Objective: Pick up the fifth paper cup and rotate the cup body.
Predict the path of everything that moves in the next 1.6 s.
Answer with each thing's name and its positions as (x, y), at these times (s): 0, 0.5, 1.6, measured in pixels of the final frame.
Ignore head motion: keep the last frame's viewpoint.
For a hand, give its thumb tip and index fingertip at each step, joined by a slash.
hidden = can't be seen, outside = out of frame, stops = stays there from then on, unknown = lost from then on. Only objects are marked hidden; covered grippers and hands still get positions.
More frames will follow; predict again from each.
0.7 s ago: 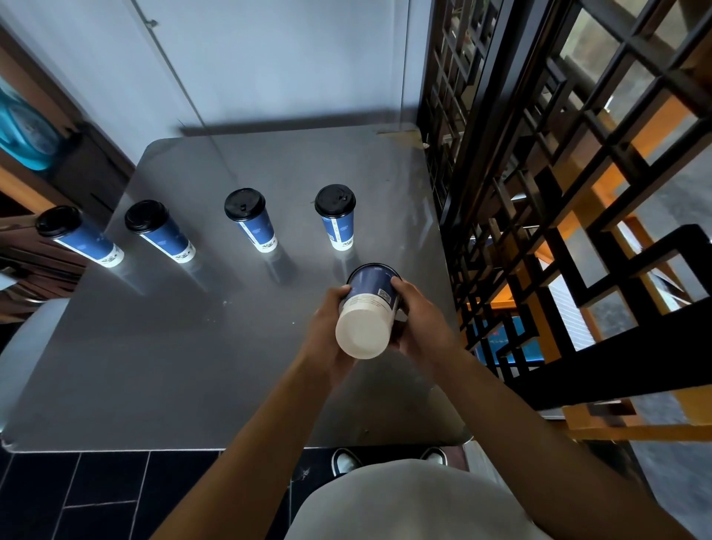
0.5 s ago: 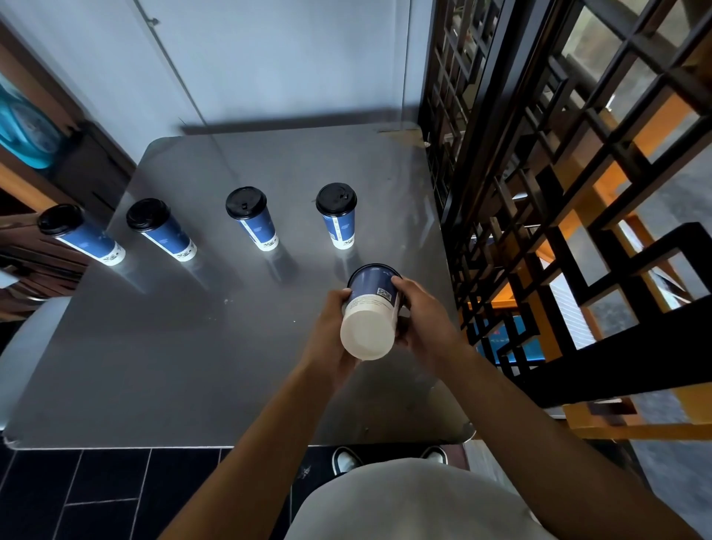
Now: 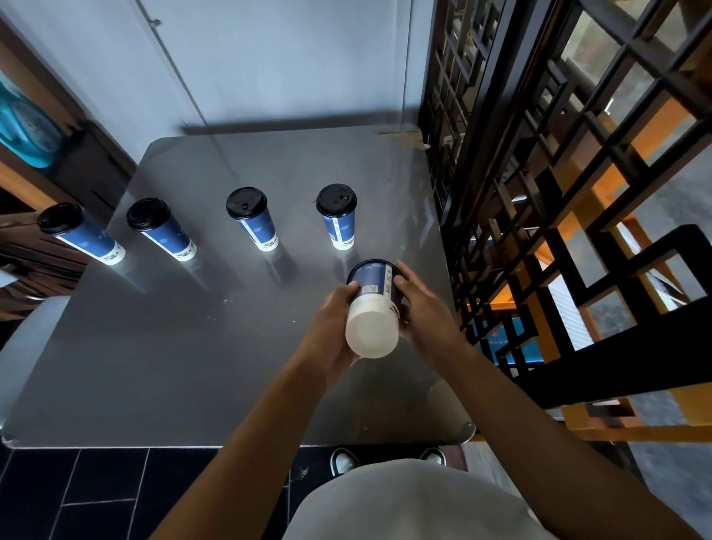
blue and white paper cup with black lid: (374, 305) (377, 302) (405, 266)
left hand: (357, 286)/(373, 293) (357, 296)/(370, 287) (392, 286)/(391, 258)
right hand: (394, 278)/(393, 263) (389, 274)/(391, 263) (400, 285)/(409, 263)

